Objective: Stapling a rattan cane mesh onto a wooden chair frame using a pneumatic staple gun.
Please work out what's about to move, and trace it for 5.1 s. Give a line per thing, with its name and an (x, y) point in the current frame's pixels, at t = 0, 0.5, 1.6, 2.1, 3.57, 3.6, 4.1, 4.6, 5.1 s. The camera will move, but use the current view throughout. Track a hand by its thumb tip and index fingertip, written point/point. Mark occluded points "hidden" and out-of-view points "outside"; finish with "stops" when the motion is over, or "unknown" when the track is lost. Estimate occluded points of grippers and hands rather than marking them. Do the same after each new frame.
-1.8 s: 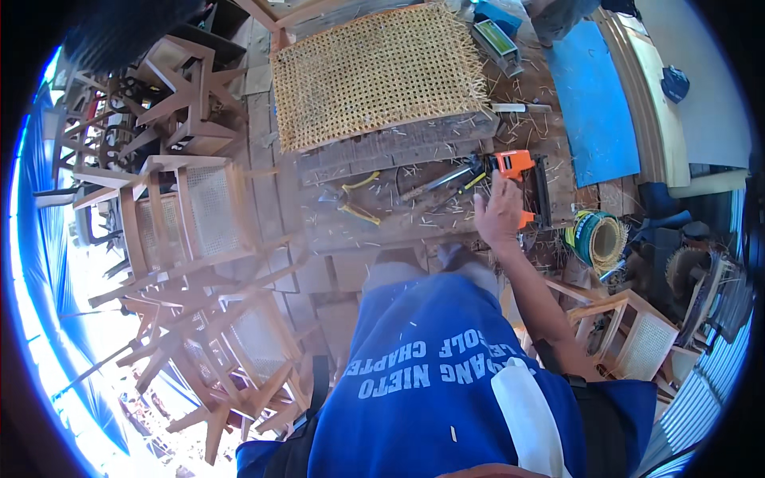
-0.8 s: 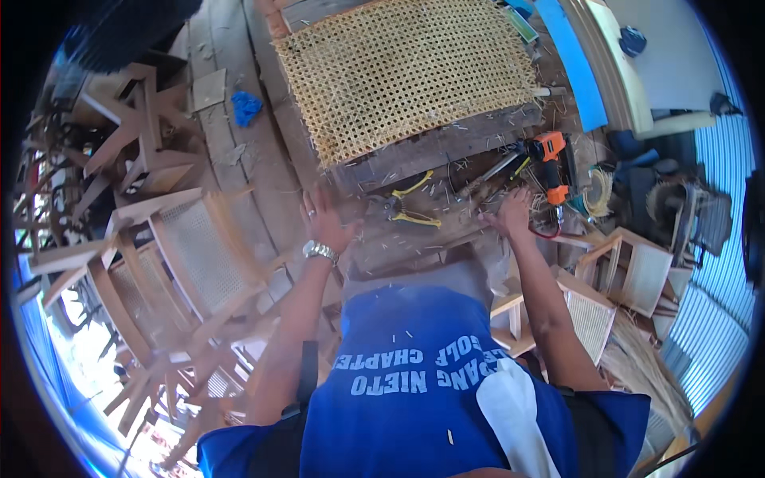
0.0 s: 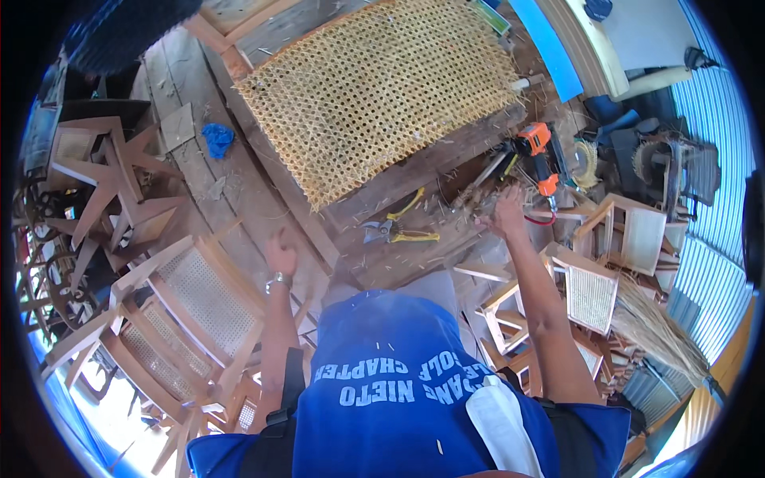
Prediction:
orange pneumatic staple gun: (539, 152) (539, 152) (539, 152) (539, 152) (553, 147) (558, 145) (502, 35) (412, 11) (400, 10)
left hand: (299, 242)/(285, 233) (264, 227)/(233, 220) (319, 43)/(306, 64) (324, 36)/(311, 54) (340, 25)/(322, 47) (341, 26)/(323, 48) (361, 31)/(339, 46) (365, 19)/(357, 34) (371, 21)/(351, 44)
right hand: (478, 224)/(511, 187) (477, 227)/(511, 190) (489, 235)/(521, 196) (481, 232)/(515, 196) (550, 176)/(558, 164) (554, 172)/(562, 162) (511, 78)/(514, 70) (427, 48)/(432, 45) (416, 47)/(421, 44)

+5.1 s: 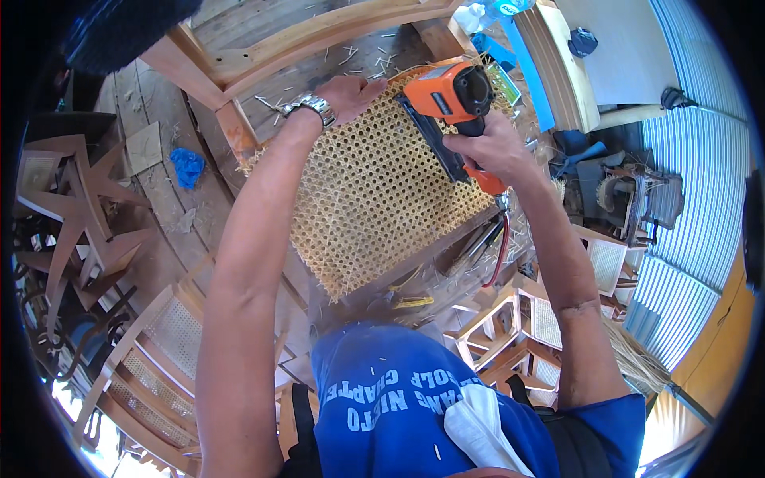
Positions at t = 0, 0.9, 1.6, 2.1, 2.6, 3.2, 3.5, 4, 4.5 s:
orange pneumatic staple gun: (452, 112) (449, 112) (437, 111) (436, 116) (437, 123) (421, 124) stops
left hand: (388, 83)/(357, 102) (390, 81)/(362, 106) (392, 82)/(364, 100) (392, 82)/(365, 100) (389, 79)/(370, 86) stops
right hand: (448, 142)/(450, 134) (452, 141)/(450, 125) (444, 140)/(444, 127) (437, 143)/(439, 137) (436, 153)/(445, 153) (422, 152)/(430, 149) (422, 153)/(428, 146) stops

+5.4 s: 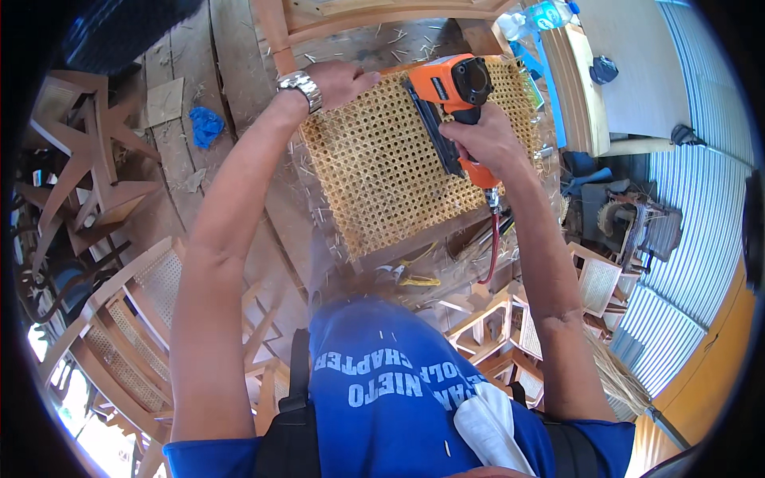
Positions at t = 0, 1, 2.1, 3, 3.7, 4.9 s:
orange pneumatic staple gun: (452, 104) (446, 105) (435, 111) (430, 108) (423, 110) (417, 112)
left hand: (380, 79)/(358, 85) (380, 77)/(361, 85) (381, 75)/(366, 81) (381, 75)/(362, 85) (377, 73)/(361, 77) (344, 86)/(334, 88)
right hand: (446, 128)/(455, 132) (440, 129)/(446, 129) (427, 137)/(436, 142) (423, 134)/(430, 136) (420, 137)/(423, 133) (409, 137)/(418, 140)

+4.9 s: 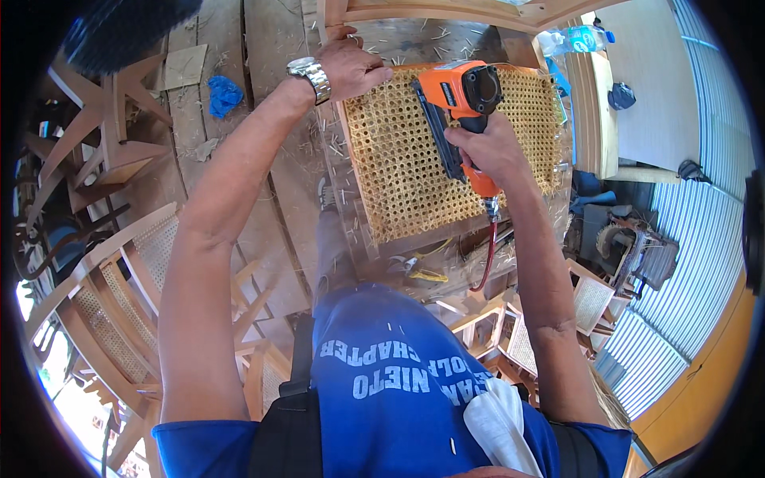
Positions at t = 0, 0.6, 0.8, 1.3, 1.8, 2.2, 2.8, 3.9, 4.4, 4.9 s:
orange pneumatic staple gun: (460, 109) (448, 107) (451, 109) (444, 111) (443, 105) (433, 107) (428, 106) (426, 109) (419, 108) (402, 106)
left hand: (389, 72)/(376, 72) (389, 71)/(377, 73) (389, 71)/(379, 71) (390, 70)/(380, 70) (390, 70)/(381, 68) (390, 68)/(377, 70) (363, 42)/(330, 49) (367, 41)/(339, 43) stops
right hand: (450, 131)/(457, 136) (444, 126)/(445, 123) (443, 133)/(446, 135) (434, 136)/(439, 140) (435, 131)/(440, 133) (430, 127)/(434, 127) (420, 135)/(424, 136) (415, 139)/(418, 136) (410, 138)/(412, 138) (404, 136)/(408, 133)

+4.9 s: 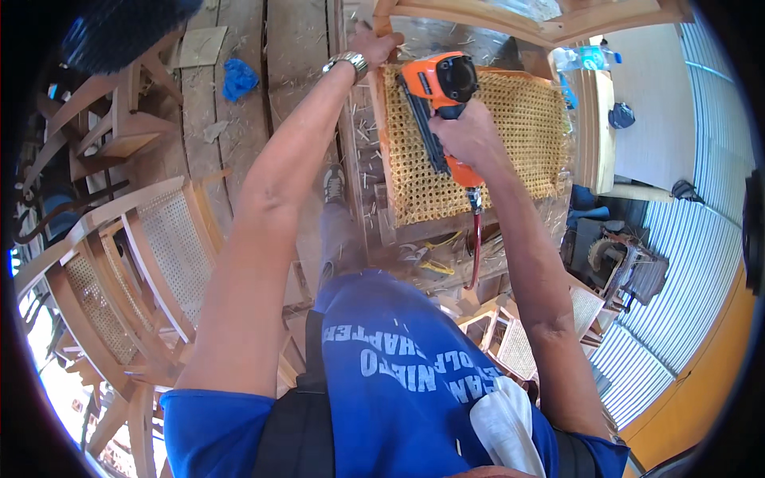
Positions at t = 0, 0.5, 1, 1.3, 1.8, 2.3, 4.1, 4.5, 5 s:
orange pneumatic staple gun: (440, 99) (564, 213) (573, 158) (553, 131) (549, 123) (548, 119) (559, 123) (556, 118) (555, 117)
left hand: (401, 42)/(374, 38) (430, 22)/(397, 12) (483, 62)/(458, 58) (506, 70)/(481, 69) unknown
right hand: (439, 125)/(442, 125) (558, 223)/(565, 216) (567, 172)/(574, 158) (548, 147)/(552, 137) (542, 138)/(546, 127) (543, 136)/(541, 126) (556, 140)/(556, 129) (548, 133)/(551, 122) (548, 130)/(550, 121)

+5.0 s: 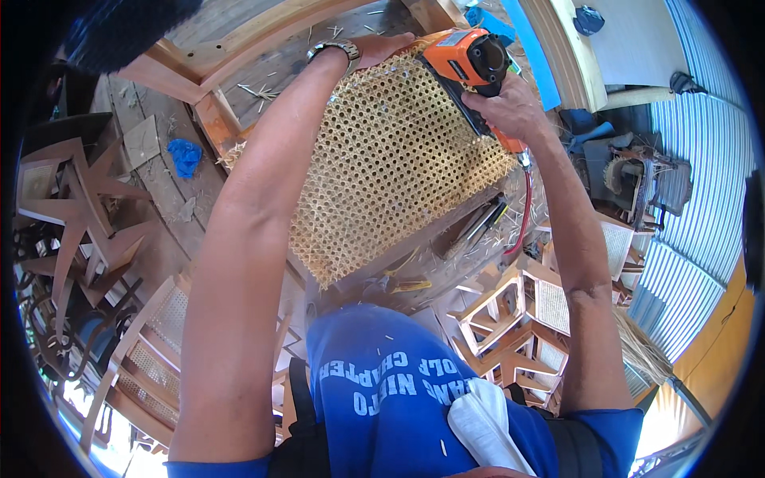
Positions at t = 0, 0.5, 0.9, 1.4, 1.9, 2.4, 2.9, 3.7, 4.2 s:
orange pneumatic staple gun: (470, 73) (477, 89) (621, 319) (654, 304) (559, 117) (505, 70) (487, 65) (476, 60) (504, 55)
left hand: (415, 41)/(396, 49) (405, 32)/(392, 41) (400, 21)/(398, 40) (380, 13)/(379, 24) (405, 40)/(384, 44) (405, 40)/(389, 56) (407, 39)/(385, 58) (408, 39)/(387, 57) (406, 38)/(379, 52)
right hand: (465, 96)/(468, 79) (479, 118)/(487, 93) (613, 346)/(623, 334) (646, 311)/(646, 311) (545, 143)/(547, 128) (503, 94)/(505, 73) (489, 93)/(491, 72) (485, 88)/(484, 70) (507, 79)/(509, 63)

